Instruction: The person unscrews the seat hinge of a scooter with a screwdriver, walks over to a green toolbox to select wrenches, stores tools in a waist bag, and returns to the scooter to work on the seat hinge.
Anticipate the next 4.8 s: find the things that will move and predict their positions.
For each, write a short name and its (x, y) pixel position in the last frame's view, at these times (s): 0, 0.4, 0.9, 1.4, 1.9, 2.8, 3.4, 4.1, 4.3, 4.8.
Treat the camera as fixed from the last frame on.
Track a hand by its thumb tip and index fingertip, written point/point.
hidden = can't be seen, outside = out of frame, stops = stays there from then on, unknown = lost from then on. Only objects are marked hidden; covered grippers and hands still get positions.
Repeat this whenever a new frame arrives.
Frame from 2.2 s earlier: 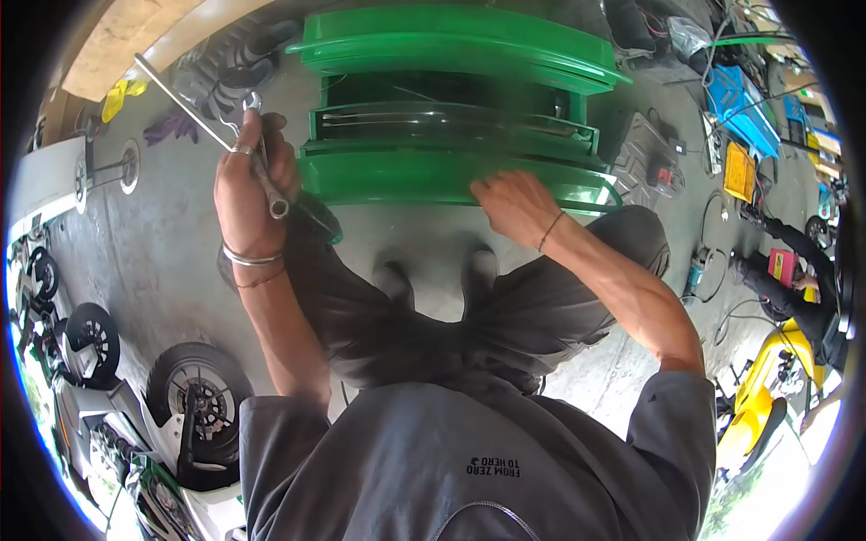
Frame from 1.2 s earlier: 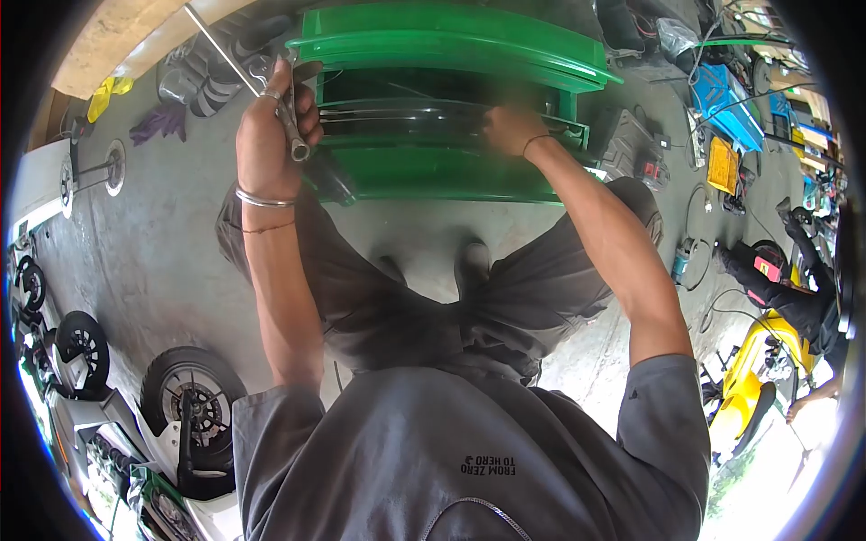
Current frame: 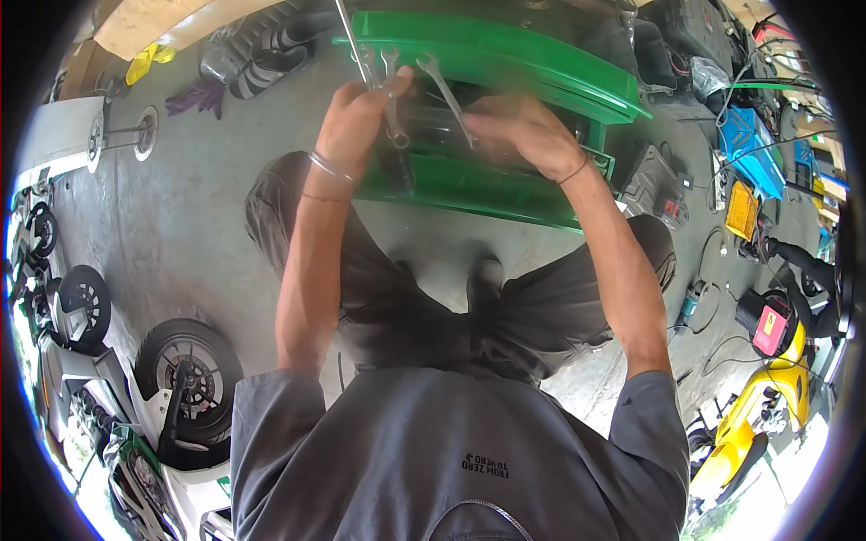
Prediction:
long screwdriver and wrenches bunch: (379, 97) (405, 105) (430, 124) (466, 146) (373, 97) (342, 88) (357, 88) (387, 94) (397, 99) (439, 125)
silver combination wrench: (448, 99) (446, 113) (459, 137) (476, 173) (395, 103) (366, 87) (380, 93) (409, 102) (420, 112) (445, 159)
left hand: (405, 76)/(409, 85) (432, 88)/(433, 98) (466, 117)/(463, 126) (501, 143)/(492, 156) (397, 69)/(404, 84) (353, 50)/(373, 59) (373, 56)/(386, 68) (412, 71)/(422, 77) (425, 87)/(437, 91) (474, 131)/(466, 147)
right hand: (468, 120)/(466, 133) (461, 134)/(463, 142) (492, 91)/(470, 92) (516, 80)/(512, 93) (549, 103)/(550, 98) (511, 141)/(511, 138) (503, 135)/(505, 135) (500, 134)/(526, 113) (490, 119)/(505, 98) (523, 46)/(512, 52)

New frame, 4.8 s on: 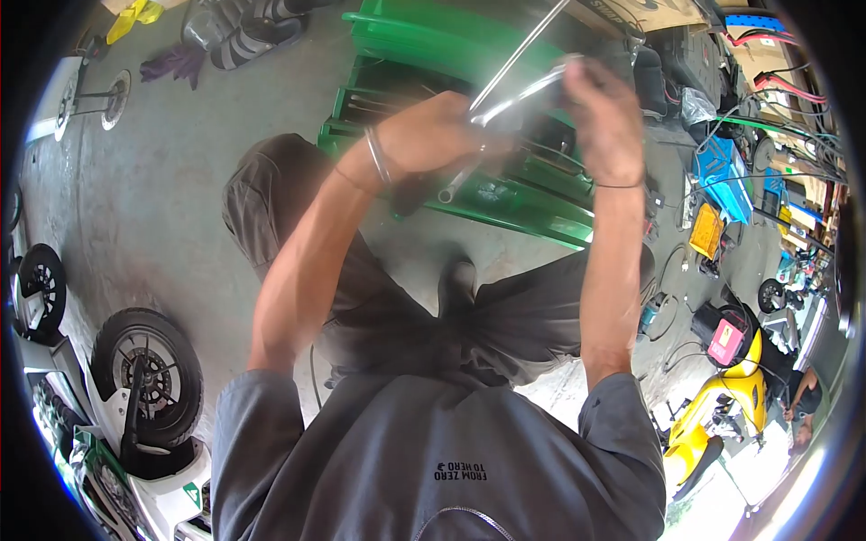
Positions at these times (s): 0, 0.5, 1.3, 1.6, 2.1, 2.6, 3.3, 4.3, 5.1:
long screwdriver and wrenches bunch: (467, 128) (398, 71) (387, 73) (390, 71) (391, 72) (383, 72) (431, 102) (455, 122) (357, 109)
green cantilever toolbox: (484, 124) (484, 124) (484, 124) (484, 124) (484, 124) (484, 124) (484, 124) (484, 124) (500, 114)
silver combination wrench: (468, 165) (419, 81) (410, 78) (413, 74) (415, 74) (407, 73) (453, 118) hidden hidden
silver combination wrench: hidden hidden hidden hidden hidden hidden (480, 124) (482, 128) (396, 90)
left hand: (505, 142)/(490, 155) (428, 51)/(433, 59) (412, 43)/(417, 54) (415, 39)/(419, 51) (419, 41)/(423, 51) (412, 42)/(414, 53) (472, 94)/(461, 117) (480, 128)/(491, 125) (365, 73)/(420, 61)
right hand: (576, 68)/(557, 69) (518, 131)/(522, 129) (468, 144)/(468, 137) (468, 145)/(468, 136) (448, 143)/(442, 130) (458, 145)/(442, 132) (524, 73)/(516, 55) (527, 92)/(527, 106) (459, 152)/(473, 124)

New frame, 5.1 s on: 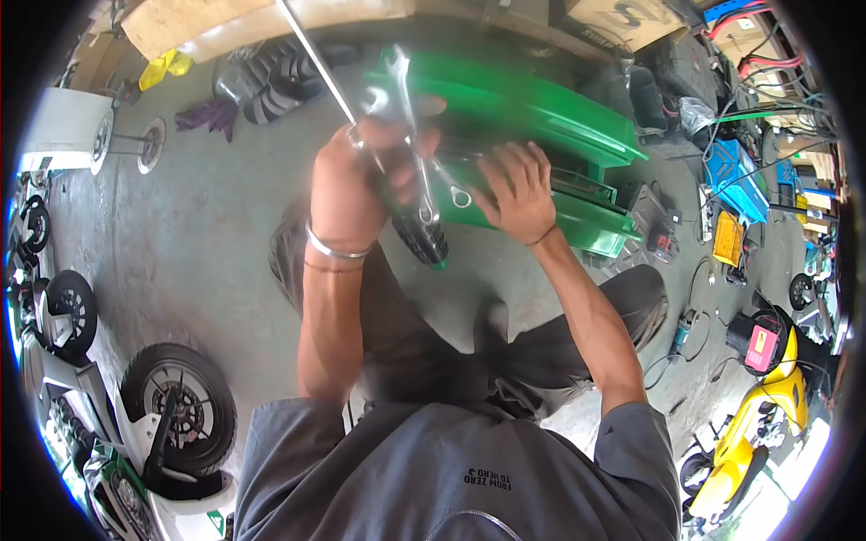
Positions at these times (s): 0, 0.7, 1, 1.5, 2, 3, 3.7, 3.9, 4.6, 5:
long screwdriver and wrenches bunch: (384, 151) (358, 218) (403, 230) hidden hidden hidden hidden hidden hidden hidden
green cantilever toolbox: (507, 151) (502, 133) (505, 131) (513, 117) stops
left hand: (389, 123)/(429, 111) (358, 196)/(399, 198) (429, 192)/(455, 243) unknown
right hand: (475, 189)/(483, 163) (525, 81)/(532, 91) (524, 93)/(538, 95) (707, 437)/(702, 439) unknown

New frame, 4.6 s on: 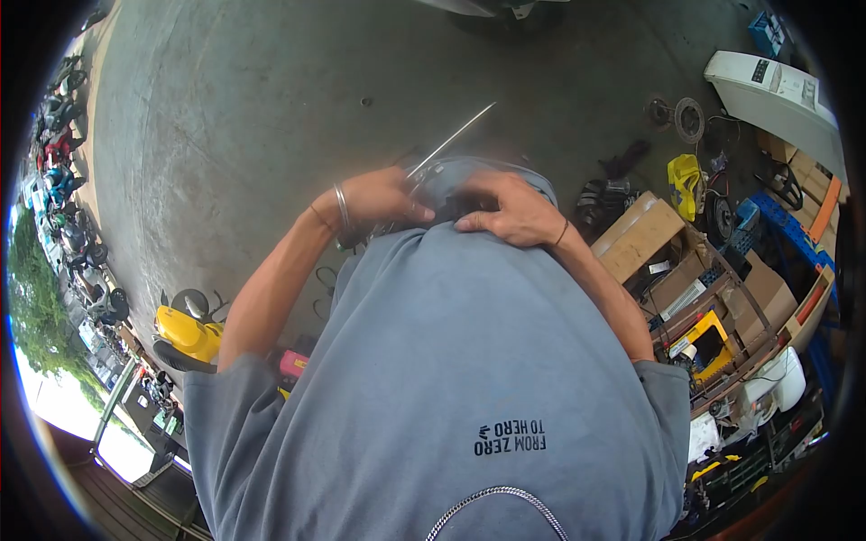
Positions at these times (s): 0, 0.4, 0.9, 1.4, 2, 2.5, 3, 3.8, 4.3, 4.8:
long screwdriver and wrenches bunch: (417, 173) (426, 172) (435, 170) (434, 175) (399, 199) (281, 205) (263, 299) (213, 278) (195, 297) (203, 308)
left hand: (428, 218)/(425, 217) (439, 214)/(439, 213) (443, 208)/(442, 210) (445, 210)/(448, 211) (413, 233)/(414, 233) (289, 236)/(301, 234) (266, 304)/(274, 305) (203, 267)/(215, 265) (187, 286)/(197, 281) (197, 301)/(202, 295)
right hand: (463, 227)/(455, 197) (470, 228)/(464, 198) (471, 218)/(458, 189) (470, 219)/(465, 193) (415, 228)/(428, 215) (294, 219)/(309, 217) (236, 243)/(241, 236) (183, 254)/(190, 244) (174, 282)/(181, 273) (180, 300)/(186, 293)

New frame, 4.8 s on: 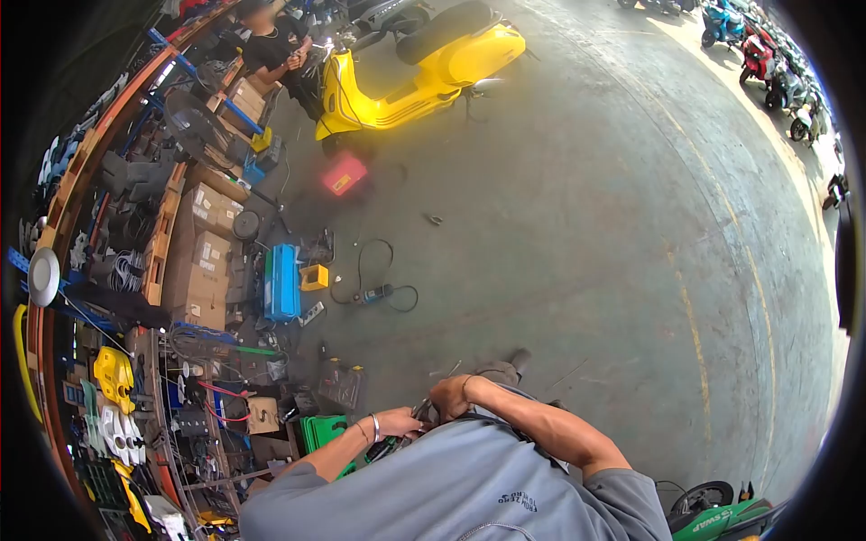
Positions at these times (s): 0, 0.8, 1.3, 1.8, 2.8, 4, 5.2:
long screwdriver and wrenches bunch: (418, 411) (446, 394) (467, 386) (474, 382) (488, 371) (526, 349) (565, 346)
left hand: (428, 430)/(429, 436) (458, 410)/(457, 412) (486, 398)/(487, 400) (508, 391)/(507, 393) (517, 383)/(516, 388) (545, 374)/(534, 374) (568, 373)/(559, 376)
right hand: (446, 428)/(453, 416) (478, 407)/(482, 398) (504, 396)/(504, 387) (530, 384)/(532, 371) (538, 366)/(533, 372) (579, 370)/(572, 365) (583, 370)/(575, 367)

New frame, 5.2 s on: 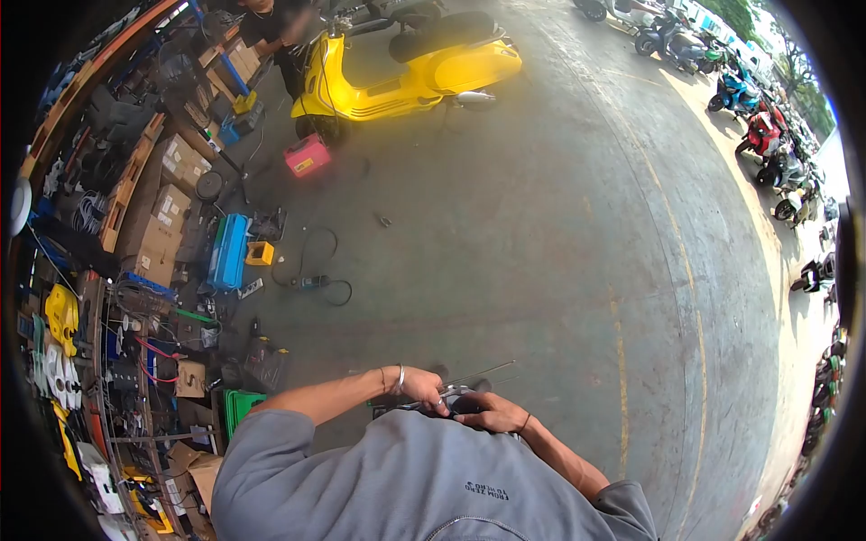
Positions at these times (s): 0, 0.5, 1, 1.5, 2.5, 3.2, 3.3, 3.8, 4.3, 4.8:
long screwdriver and wrenches bunch: (451, 388) (444, 378) (450, 378) (448, 376) (439, 383) (445, 387) (445, 386) (444, 388) (449, 380) (385, 380)
left hand: (447, 415)/(440, 414) (446, 407)/(436, 409) (450, 406)/(443, 409) (448, 403)/(446, 405) (441, 409)/(440, 412) (444, 408)/(440, 412) (447, 409)/(444, 412) (448, 406)/(448, 411) (451, 405)/(454, 407) (397, 405)/(387, 400)
right hand: (458, 418)/(456, 411) (463, 423)/(468, 414) (460, 418)/(463, 408) (459, 417)/(463, 403) (462, 425)/(463, 410) (458, 422)/(459, 409) (458, 419)/(460, 407) (456, 404)/(469, 407) (462, 403)/(461, 405) (470, 400)/(470, 404)

